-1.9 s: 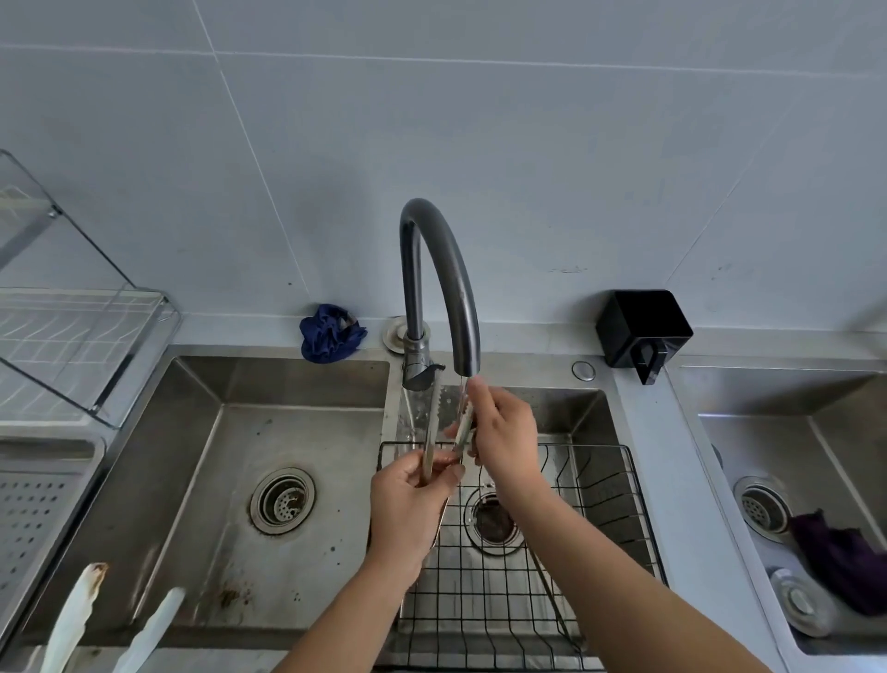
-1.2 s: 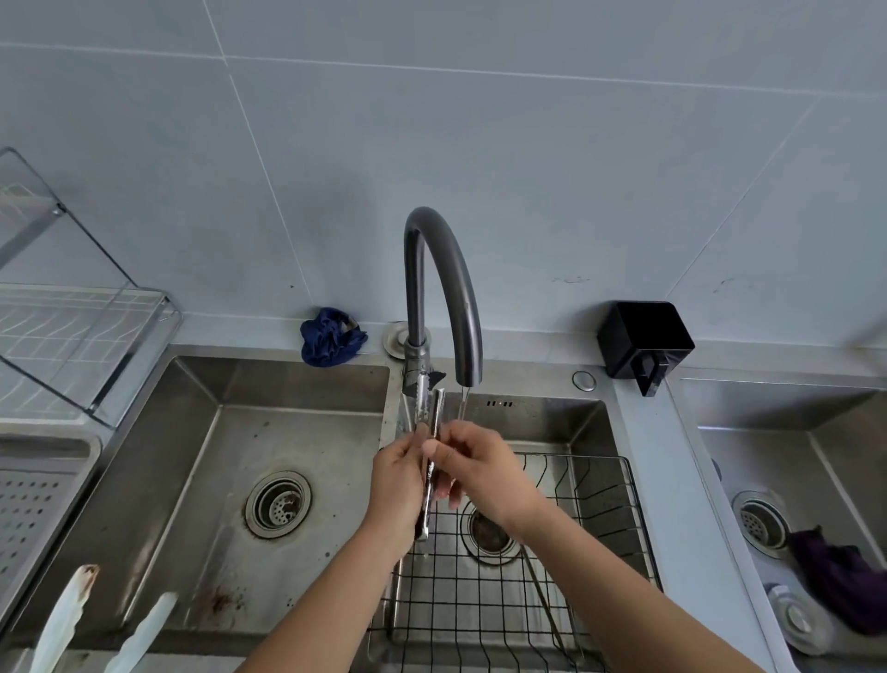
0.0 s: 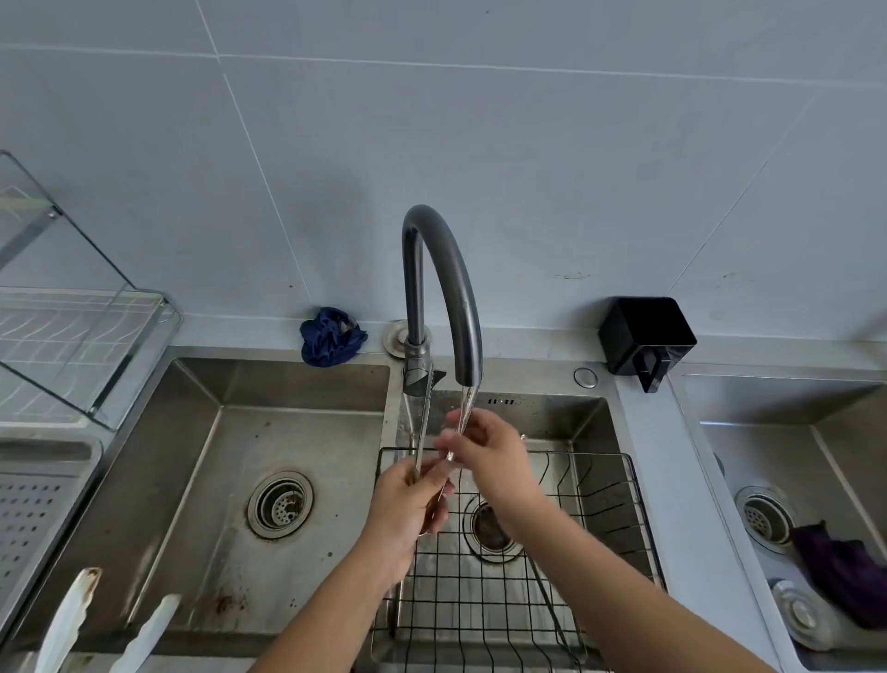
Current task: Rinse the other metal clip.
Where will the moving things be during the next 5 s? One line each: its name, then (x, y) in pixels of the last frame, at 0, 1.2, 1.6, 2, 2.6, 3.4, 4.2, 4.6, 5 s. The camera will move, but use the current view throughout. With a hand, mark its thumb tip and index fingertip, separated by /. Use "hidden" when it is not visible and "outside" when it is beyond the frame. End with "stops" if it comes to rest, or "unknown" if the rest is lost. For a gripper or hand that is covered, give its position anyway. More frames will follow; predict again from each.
metal tongs: (435, 461) (475, 460) (459, 445) (437, 448) (472, 443) (405, 411) (554, 565) (545, 581) (539, 579)
left hand: (452, 464)/(454, 468) (468, 478)/(490, 502) (438, 450)/(473, 476) (429, 409)/(452, 415) (456, 384)/(468, 415) (356, 367)/(373, 362) (417, 586)/(406, 528) (411, 589)/(406, 533) (396, 590)/(384, 537)
right hand: (445, 434)/(446, 424) (493, 369)/(477, 387) (466, 394)/(452, 409) (435, 446)/(424, 420) (471, 426)/(469, 446) (407, 434)/(421, 401) (535, 558)/(562, 560) (527, 589)/(558, 573) (521, 616)/(529, 592)

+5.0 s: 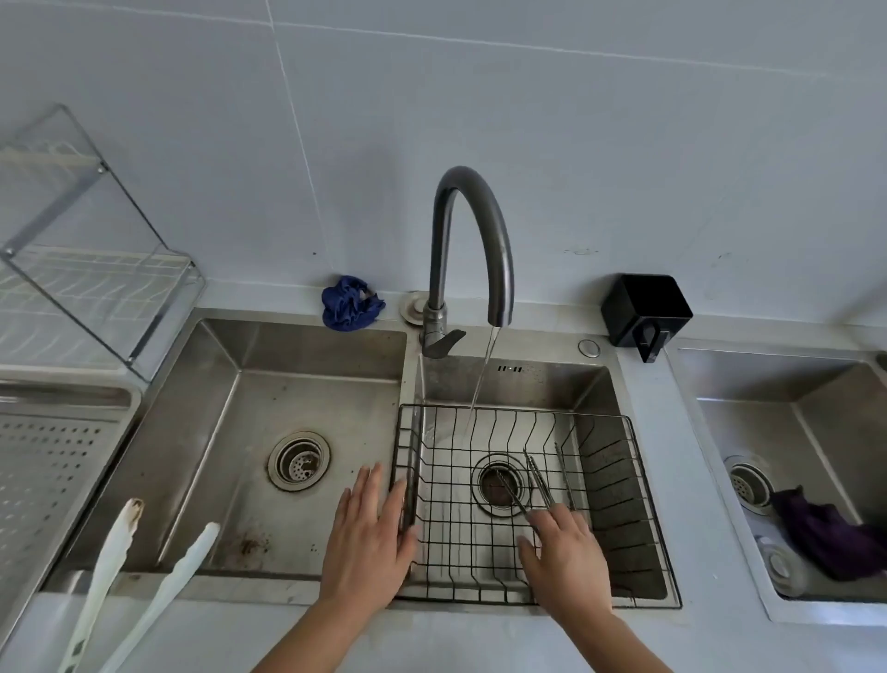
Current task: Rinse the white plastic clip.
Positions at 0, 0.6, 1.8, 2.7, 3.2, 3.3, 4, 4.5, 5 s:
white plastic tongs: (122, 611) (122, 611) (174, 552) (452, 491) (440, 477) (437, 475) (433, 461) (436, 457) (417, 433)
left hand: (412, 529)/(400, 483) (216, 591)/(192, 565) (203, 583)/(188, 580) (471, 524)/(468, 510) (458, 486)/(465, 469) (452, 485)/(458, 470) (444, 453)/(450, 450) (443, 439)/(449, 436) (426, 439)/(429, 434)
right hand: (524, 553)/(531, 533) (394, 550)/(404, 560) (389, 555)/(399, 569) (467, 411)/(464, 427) (446, 419)/(448, 417) (447, 408)/(449, 410) (464, 409)/(457, 396) (482, 367)/(477, 397) (476, 383)/(469, 358)

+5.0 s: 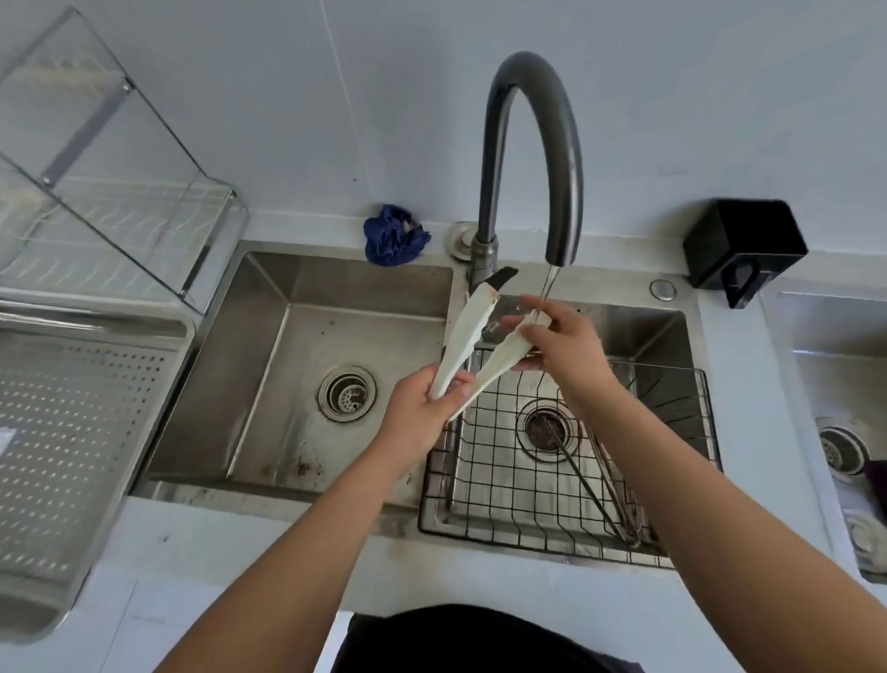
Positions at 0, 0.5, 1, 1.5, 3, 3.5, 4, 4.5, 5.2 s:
white plastic tongs: (459, 382) (462, 371) (460, 379) (451, 385) (471, 409) (478, 384) (476, 391) (467, 389) (506, 400)
left hand: (468, 390)/(471, 385) (464, 382)/(476, 377) (462, 399)/(469, 387) (456, 403)/(459, 388) (459, 376)/(480, 392) (463, 360)/(467, 385) (458, 357)/(475, 369) (458, 356)/(464, 365) (515, 373)/(533, 384)
right hand: (525, 333)/(518, 305) (551, 332)/(533, 341) (530, 346)/(517, 328) (510, 340)/(499, 326) (508, 327)/(517, 357) (531, 317)/(530, 310) (531, 325)/(525, 323) (508, 313)/(497, 320) (516, 303)/(506, 308)

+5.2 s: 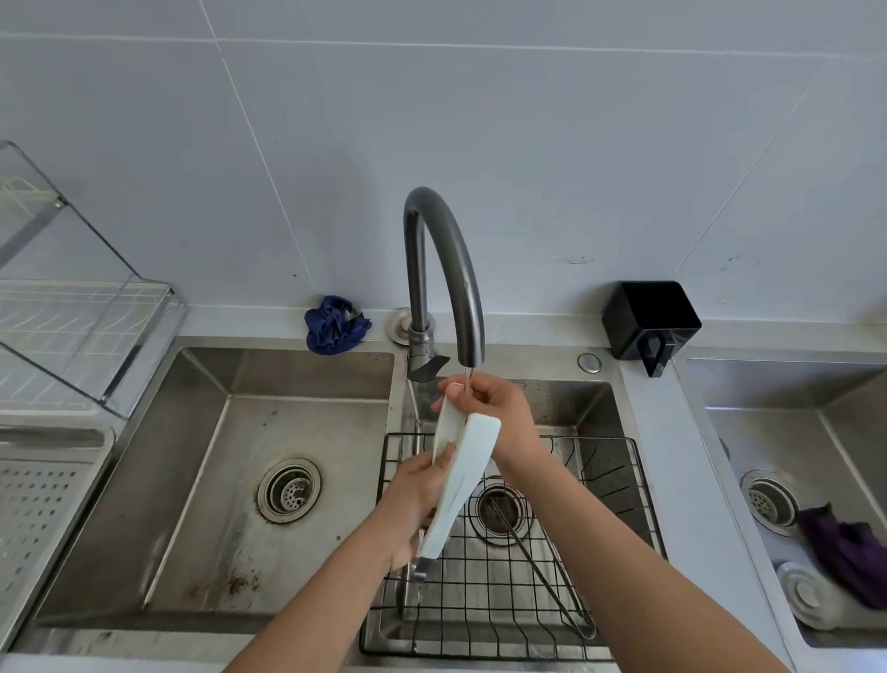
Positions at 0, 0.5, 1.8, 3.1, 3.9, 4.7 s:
white plastic tongs: (449, 486) (445, 483) (435, 488) (420, 479) (425, 468) (441, 463)
left hand: (457, 455)/(476, 465) (446, 438)/(464, 458) (436, 454)/(454, 459) (459, 484)/(450, 478) (452, 464)/(451, 463) (443, 436)/(449, 447)
right hand: (451, 386)/(442, 391) (450, 403)/(435, 403) (445, 396)/(440, 421) (461, 375)/(446, 396) (464, 375)/(449, 392) (451, 380)/(451, 386)

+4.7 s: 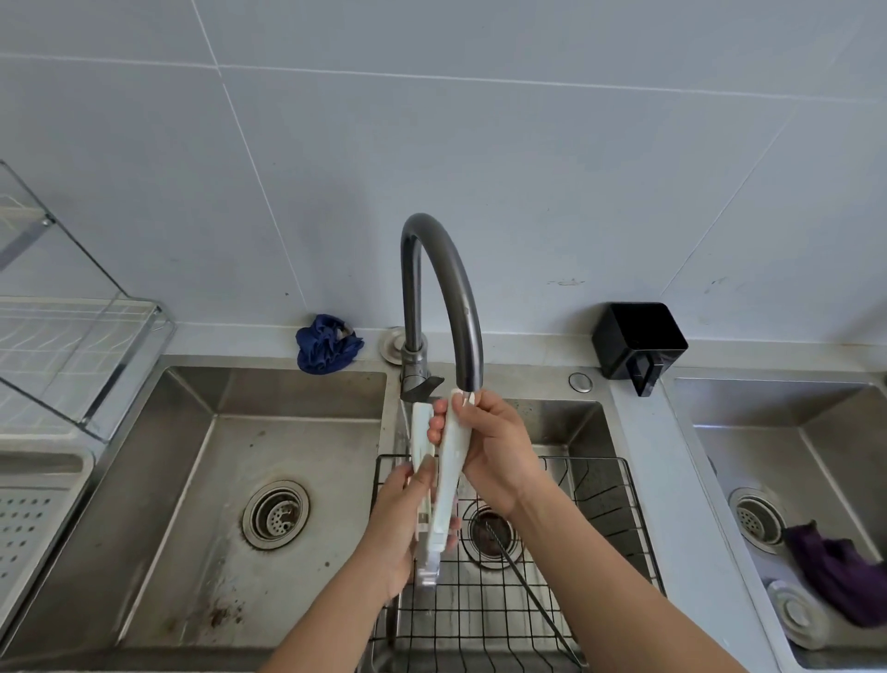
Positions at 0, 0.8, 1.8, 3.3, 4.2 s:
white plastic tongs: (437, 486) (450, 489) (449, 501) (468, 585) (466, 587)
left hand: (438, 458)/(444, 468) (459, 460)/(463, 455) (425, 421)/(433, 420) (416, 547)/(393, 488) (414, 545)/(389, 488)
right hand: (448, 401)/(448, 408) (441, 418)/(445, 410) (473, 413)/(460, 415) (446, 593)/(503, 539) (432, 383)/(445, 406)

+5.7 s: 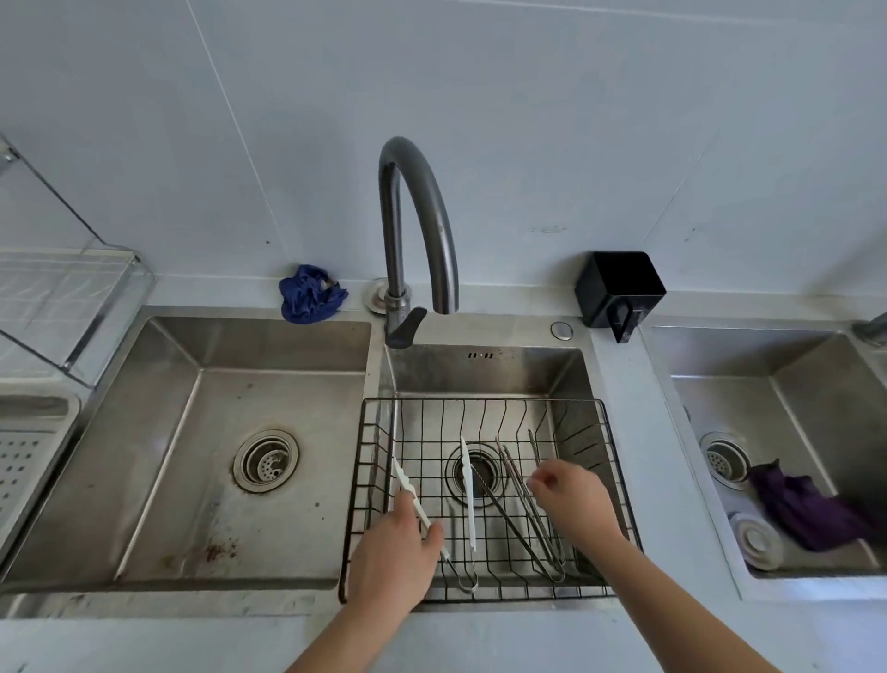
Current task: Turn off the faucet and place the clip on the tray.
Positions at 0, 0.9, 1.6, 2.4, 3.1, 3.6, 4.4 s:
metal tongs: (528, 518) (520, 488) (409, 474) outside outside outside outside
white plastic tongs: (446, 519) (426, 495) (288, 505) outside outside outside outside
left hand: (438, 513)/(417, 496) (410, 501)/(419, 515) (259, 506)/(268, 511) outside outside outside outside
right hand: (531, 478)/(529, 486) (513, 505)/(535, 524) (408, 493)/(433, 513) outside outside outside outside

